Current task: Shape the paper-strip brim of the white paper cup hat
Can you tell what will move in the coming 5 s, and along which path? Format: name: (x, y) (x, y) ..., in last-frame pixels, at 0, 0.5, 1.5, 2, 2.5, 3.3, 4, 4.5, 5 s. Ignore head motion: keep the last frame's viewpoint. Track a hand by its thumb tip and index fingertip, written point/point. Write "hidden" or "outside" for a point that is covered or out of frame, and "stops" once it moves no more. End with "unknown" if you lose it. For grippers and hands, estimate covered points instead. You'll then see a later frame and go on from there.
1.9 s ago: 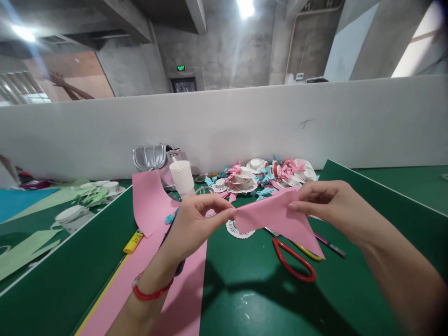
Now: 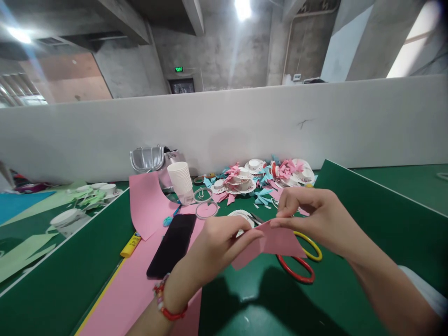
folded pink paper piece: (270, 242) (262, 204) (259, 244) (259, 245) (254, 239) (253, 241) (253, 240) stops
left hand: (260, 234)/(249, 243) (236, 223)/(236, 237) (249, 221)/(252, 234) (259, 245)/(255, 240) (252, 242)/(251, 242) (250, 242)/(247, 245) (251, 242)/(249, 243) (254, 244)/(250, 256) (251, 241)/(245, 253)
right hand: (270, 226)/(292, 229) (293, 199)/(292, 199) (272, 237)/(266, 236) (271, 233)/(271, 241) (272, 232)/(271, 233) (270, 234)/(271, 236) (271, 234)/(272, 238) (271, 233)/(273, 239) (274, 231)/(281, 241)

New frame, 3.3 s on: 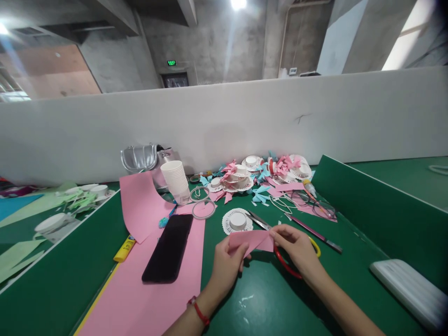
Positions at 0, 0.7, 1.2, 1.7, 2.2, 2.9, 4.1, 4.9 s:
folded pink paper piece: (252, 241) (251, 240) (250, 237) (253, 237) (254, 237) (255, 226) (257, 226) (263, 238)
left hand: (249, 243)/(246, 245) (250, 243)/(248, 243) (252, 244)/(249, 256) (250, 241)/(244, 254) (254, 246)/(249, 255) (248, 234)/(243, 241) (263, 258)/(260, 263) (259, 255)/(254, 260)
right hand: (269, 233)/(270, 235) (270, 233)/(271, 237) (270, 233)/(271, 238) (273, 230)/(280, 241) (272, 231)/(279, 231) (278, 227)/(287, 242) (263, 243)/(268, 249) (258, 255)/(261, 251)

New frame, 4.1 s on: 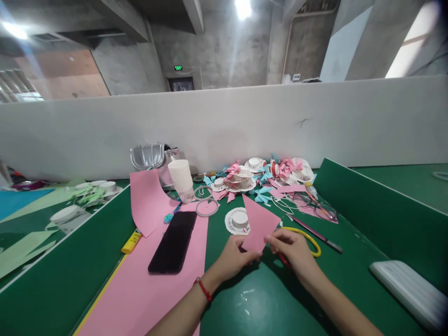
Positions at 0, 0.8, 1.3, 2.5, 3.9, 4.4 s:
folded pink paper piece: (259, 223) (265, 235) (262, 236) (266, 222) (255, 222) (266, 239)
left hand: (264, 253)/(261, 258) (260, 250)/(256, 256) (260, 254)/(260, 254) (251, 243)/(250, 244) (252, 241)/(247, 249) (262, 256)/(255, 261)
right hand: (264, 238)/(269, 245) (259, 251)/(262, 248) (260, 252)/(259, 238) (270, 235)/(273, 239) (280, 225)/(282, 230) (261, 255)/(264, 254)

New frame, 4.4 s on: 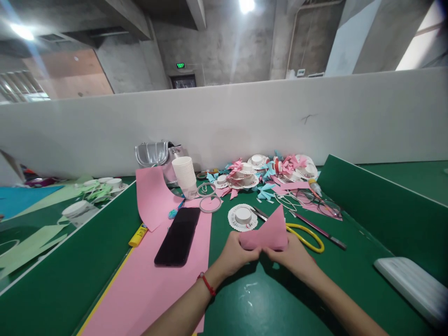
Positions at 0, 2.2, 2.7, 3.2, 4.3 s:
folded pink paper piece: (269, 233) (253, 221) (258, 243) (256, 267) (253, 267)
pink craft knife: (320, 231) (320, 231) (320, 231) (320, 231) (276, 211)
left hand: (265, 250)/(258, 254) (251, 231)/(245, 239) (247, 229)/(243, 238) (249, 233)/(245, 245) (232, 247)/(235, 239)

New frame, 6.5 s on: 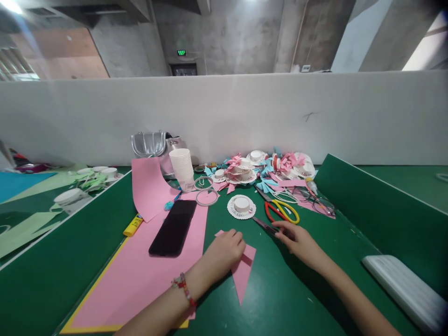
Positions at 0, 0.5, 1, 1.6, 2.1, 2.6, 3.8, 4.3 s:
folded pink paper piece: (243, 264) (238, 257) (240, 260) (241, 257) (237, 244) (240, 251) (245, 252) (247, 259)
pink craft knife: (270, 230) (267, 234) (271, 236) (268, 244) (264, 241) (265, 250) (270, 256) (270, 253)
left hand: (237, 247)/(239, 250) (236, 241)/(236, 246) (236, 244)/(240, 249) (239, 249)/(242, 249) (256, 275)/(255, 243) (260, 308)/(261, 256) (246, 257)/(249, 260) (236, 261)/(238, 268)
right hand: (275, 233)/(270, 229) (275, 237)/(274, 239) (280, 239)/(276, 241) (278, 250)/(272, 249) (269, 244)/(266, 245) (267, 251)/(268, 255) (272, 258)/(275, 260) (271, 256)/(275, 259)

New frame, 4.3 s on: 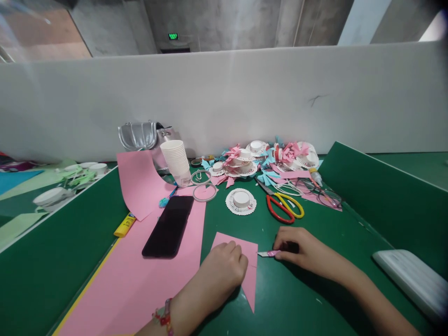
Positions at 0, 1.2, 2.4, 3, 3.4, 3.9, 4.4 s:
folded pink paper piece: (248, 259) (250, 262) (245, 249) (246, 249) (247, 248) stops
left hand: (236, 262)/(238, 269) (245, 252)/(246, 262) (271, 308)/(269, 260) unknown
right hand: (275, 256)/(278, 258) (278, 259)/(278, 259) (272, 252)/(279, 256) (268, 249)/(273, 251) (272, 251)/(277, 254) (269, 248)/(273, 250) (268, 248)/(272, 250)

